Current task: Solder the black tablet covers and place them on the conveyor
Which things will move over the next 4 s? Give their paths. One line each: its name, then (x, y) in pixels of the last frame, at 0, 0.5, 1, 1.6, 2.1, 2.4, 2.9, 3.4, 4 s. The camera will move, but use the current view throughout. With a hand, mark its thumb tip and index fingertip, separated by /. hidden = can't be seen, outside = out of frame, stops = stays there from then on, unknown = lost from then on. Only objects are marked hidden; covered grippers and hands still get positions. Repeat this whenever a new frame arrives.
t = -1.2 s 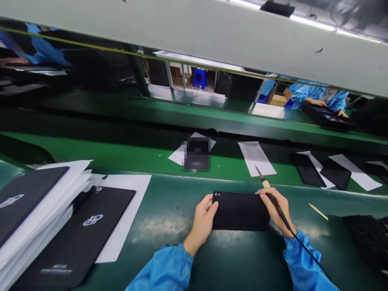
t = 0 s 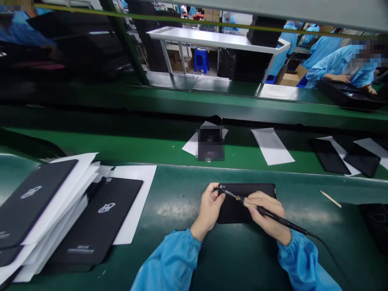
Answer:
soldering iron: (261, 209) (261, 209) (264, 205) (262, 199) (260, 200) (258, 203) (260, 211) (257, 214) (270, 190)
right hand: (251, 207)/(246, 205) (248, 204)/(243, 203) (253, 202)/(248, 200) (249, 196)/(245, 197) (248, 198)/(245, 199) (247, 200)/(244, 200) (251, 204)/(247, 203) (248, 207)/(244, 206) (261, 187)/(255, 183)

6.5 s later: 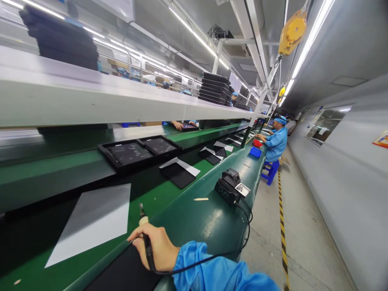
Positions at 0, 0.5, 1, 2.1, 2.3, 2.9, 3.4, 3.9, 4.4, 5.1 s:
soldering iron: (147, 241) (143, 249) (136, 257) outside outside outside outside outside outside outside
black tablet cover: (121, 275) (125, 273) outside outside outside outside outside outside outside outside
right hand: (133, 245)/(127, 243) (116, 269)/(112, 248) (126, 259)/(125, 259) outside outside outside outside outside outside outside

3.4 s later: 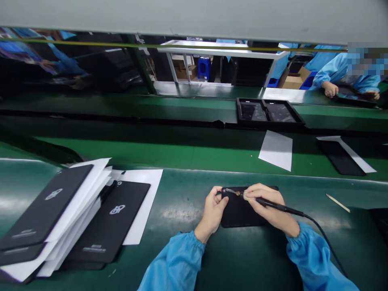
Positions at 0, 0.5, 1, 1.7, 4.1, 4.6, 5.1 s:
soldering iron: (261, 200) (262, 203) (266, 212) (260, 220) hidden hidden (279, 193)
black tablet cover: (112, 218) (112, 218) (112, 218) (112, 218) (112, 218) (116, 219) (131, 214)
white protective sheet: (144, 206) (144, 206) (144, 206) (144, 206) (144, 206) (144, 206) (163, 202)
left hand: (231, 197)/(225, 194) (232, 197)/(226, 194) (232, 197)/(225, 193) (232, 197)/(225, 194) (194, 198)/(200, 192) (82, 238)/(80, 219) (150, 232)/(128, 218)
right hand: (251, 200)/(247, 200) (250, 201)/(245, 201) (255, 207)/(254, 207) (250, 212)/(247, 211) unknown

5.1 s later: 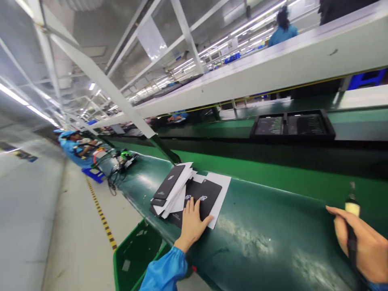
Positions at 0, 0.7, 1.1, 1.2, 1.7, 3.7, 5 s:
soldering iron: (352, 228) (350, 223) (353, 223) (354, 222) (340, 225) (381, 219) (324, 241)
black tablet cover: (200, 200) (236, 193) (262, 160) (261, 154) (282, 199) (305, 228) (317, 239)
white protective sheet: (219, 196) (262, 191) (286, 159) (290, 161) (308, 160) stops
left hand: (209, 215)/(199, 200) (245, 209)/(235, 188) (274, 170)/(257, 161) (274, 166)/(257, 156) (281, 203)/(286, 199) unknown
right hand: (339, 221)/(331, 210) (342, 216)/(331, 208) (347, 214)/(333, 207) (347, 213)/(332, 206) (325, 216)/(320, 206) (362, 206)/(356, 204) (310, 235)/(301, 228)

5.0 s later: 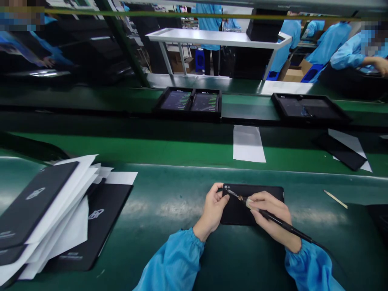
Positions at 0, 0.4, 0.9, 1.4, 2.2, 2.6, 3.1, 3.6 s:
soldering iron: (264, 213) (268, 208) (268, 203) (268, 206) (266, 212) (265, 213) (265, 215) (274, 186)
right hand: (254, 210)/(249, 208) (258, 206)/(252, 205) (256, 201)/(250, 200) (257, 203)/(252, 202) (256, 206)/(255, 206) (254, 206)/(252, 206) (257, 209)/(255, 207) (269, 181)/(261, 180)

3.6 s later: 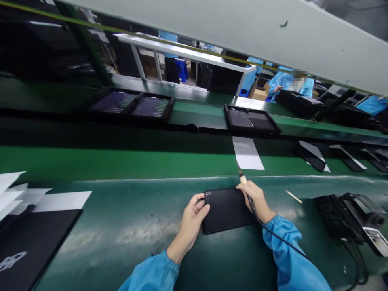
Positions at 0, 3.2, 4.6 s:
black tablet cover: (229, 210) hidden (278, 160)
black tablet cover: hidden (69, 205) (221, 195)
white protective sheet: (7, 181) (109, 205) (215, 156)
left hand: (211, 205)/(207, 199) (60, 243)/(31, 209) (222, 214)/(218, 193)

